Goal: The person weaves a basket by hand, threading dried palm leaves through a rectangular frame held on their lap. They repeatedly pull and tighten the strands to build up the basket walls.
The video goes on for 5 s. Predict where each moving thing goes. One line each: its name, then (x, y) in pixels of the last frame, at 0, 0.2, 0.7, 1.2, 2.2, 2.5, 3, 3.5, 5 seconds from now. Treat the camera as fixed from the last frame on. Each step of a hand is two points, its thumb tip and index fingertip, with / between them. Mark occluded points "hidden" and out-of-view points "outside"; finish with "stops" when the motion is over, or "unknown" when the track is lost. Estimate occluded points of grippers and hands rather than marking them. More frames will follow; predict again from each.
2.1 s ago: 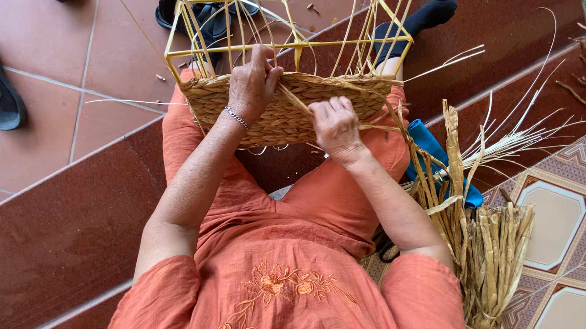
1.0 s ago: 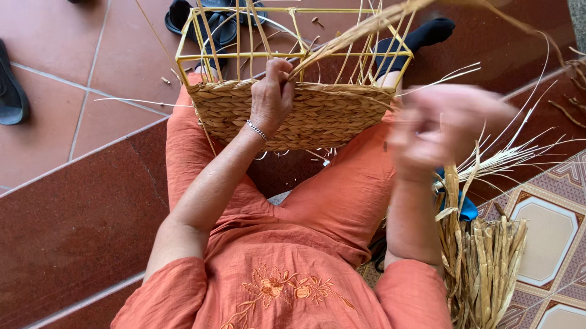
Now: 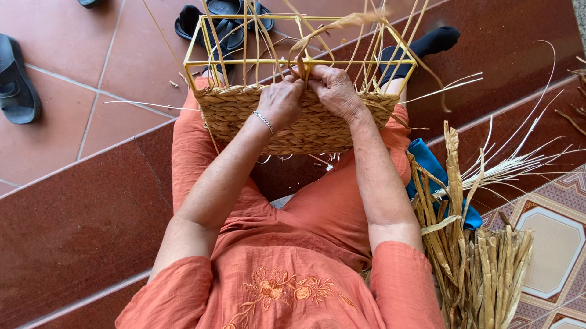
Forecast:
long tan dried leaf strand: (325, 29) (275, 62) (274, 103) (323, 73) (370, 97) (364, 98) (346, 97) (398, 88) (399, 108)
left hand: (292, 97)/(298, 87) (293, 112)/(297, 87) (202, 83)/(193, 81) (200, 79)/(199, 85) (200, 42)/(206, 55) (203, 70)/(182, 53) (311, 69)/(326, 57) (314, 86)/(326, 73) (319, 77)/(312, 75)
right hand: (307, 80)/(297, 68) (317, 74)/(310, 64) (327, 71)/(324, 73) (350, 91)/(342, 94) (446, 107)/(426, 107) (377, 122)/(382, 126) (348, 103)/(354, 98) (333, 76)/(335, 74) (332, 78)/(354, 82)

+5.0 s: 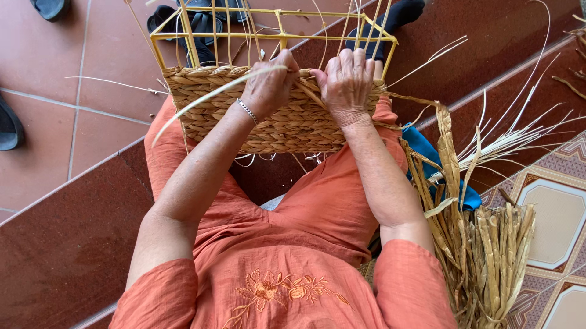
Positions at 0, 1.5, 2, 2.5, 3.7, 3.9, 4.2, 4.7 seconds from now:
long tan dried leaf strand: (385, 93) (385, 110) (383, 100) (396, 86) (408, 67) (416, 78) (359, 95) (402, 98)
left hand: (297, 70)/(290, 68) (291, 83)/(286, 82) (288, 89)/(286, 91) (295, 76)/(290, 76) (309, 83)/(319, 71) (323, 93)/(315, 77) (310, 70)/(316, 57) (305, 68)/(305, 67)
right hand: (311, 70)/(334, 72) (316, 71)/(325, 74) (307, 69)/(319, 73) (305, 75)/(317, 74) (333, 70)/(333, 69) (350, 71)/(355, 73) (350, 74)/(355, 76) (326, 78)/(349, 82)

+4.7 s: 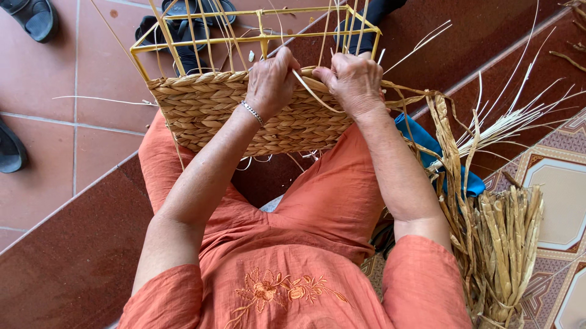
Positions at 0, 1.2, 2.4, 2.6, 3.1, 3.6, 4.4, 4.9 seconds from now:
long tan dried leaf strand: (394, 88) (339, 101) (386, 82) (386, 83) (341, 92) (336, 95) (340, 73) (407, 81)
left hand: (292, 67)/(292, 66) (268, 38)/(270, 48) (292, 84)/(292, 82) (296, 69)/(291, 66) (299, 58)/(301, 53) (301, 70)/(320, 58) (327, 89)/(315, 76) (306, 81)/(312, 73)
right hand: (314, 75)/(338, 76) (420, 101)/(427, 101) (302, 69)/(315, 70) (304, 75)/(314, 74) (338, 99)/(348, 93) (335, 116)/(338, 90) (351, 73)/(353, 79) (327, 72)/(343, 75)

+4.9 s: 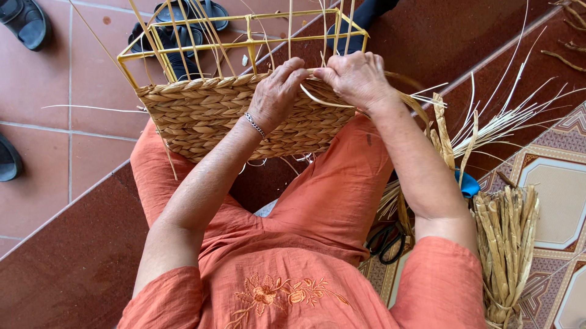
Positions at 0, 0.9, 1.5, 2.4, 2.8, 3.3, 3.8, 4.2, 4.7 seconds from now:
long tan dried leaf strand: (398, 82) (382, 89) (391, 88) (419, 59) (372, 65) (347, 64) (384, 81) (390, 85) (345, 83)
left hand: (297, 84)/(302, 76) (302, 56)/(301, 51) (303, 64)/(288, 50) (335, 94)/(314, 80) (318, 66)/(319, 59) (313, 82)/(319, 73) (311, 97)/(312, 92) (318, 68)/(312, 64) (322, 61)/(311, 46)
right hand: (319, 75)/(334, 77) (428, 130)/(438, 118) (337, 105)/(340, 90) (344, 72)/(352, 71) (380, 69)/(399, 77) (375, 56)/(386, 39) (325, 74)/(336, 71) (338, 77)/(343, 71) (342, 99)/(360, 90)

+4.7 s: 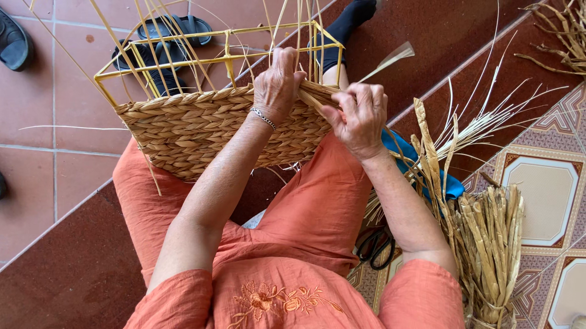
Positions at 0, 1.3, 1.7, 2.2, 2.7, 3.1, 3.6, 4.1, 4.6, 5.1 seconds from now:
long tan dried leaf strand: (325, 93) (346, 82) (353, 82) (393, 85) (332, 94) (354, 97) (397, 99) (440, 51) (348, 80) (400, 87)
left hand: (302, 73)/(290, 59) (318, 87)/(316, 75) (313, 97)/(322, 89) (306, 90)/(306, 86) (309, 73)/(304, 58) (315, 76)/(316, 70) (314, 94)/(325, 72) (317, 84)/(325, 61) (328, 80)/(330, 66) (314, 90)/(313, 86)
right hand: (323, 109)/(339, 100) (348, 84)/(354, 77) (364, 86)/(371, 84) (309, 86)/(336, 82) (328, 91)/(338, 90) (329, 119)/(336, 94) (341, 80)/(342, 80) (350, 50)/(354, 56) (357, 79)/(355, 77) (325, 78)/(341, 73)

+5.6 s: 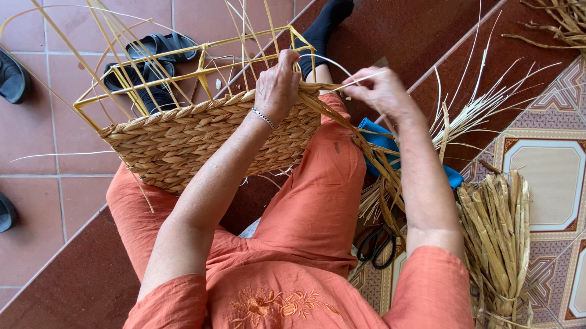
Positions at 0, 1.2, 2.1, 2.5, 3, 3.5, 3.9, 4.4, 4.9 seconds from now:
woven basket on yellow rectangular frame: (206, 108) (212, 114) (207, 109) (207, 108) (207, 110) (208, 109) (227, 115) (227, 108) (234, 115)
long tan dried leaf strand: (325, 88) (331, 104) (307, 40) (305, 41) (312, 64) (350, 70) (372, 68) stops
left hand: (297, 72)/(293, 55) (310, 103)/(318, 88) (305, 84)/(305, 69) (314, 78)/(311, 79) (238, 123)/(244, 116) (235, 109)/(230, 93) (228, 114)/(223, 97) (221, 114)/(214, 97) (366, 145)/(375, 116)
right hand: (345, 92)/(345, 85) (348, 107)/(348, 99) (315, 68)/(311, 56) (316, 58)/(309, 50) (323, 64)/(320, 65) (410, 32)/(398, 30) (425, 72)/(420, 83) (452, 110)/(453, 112) (420, 120)/(417, 120)

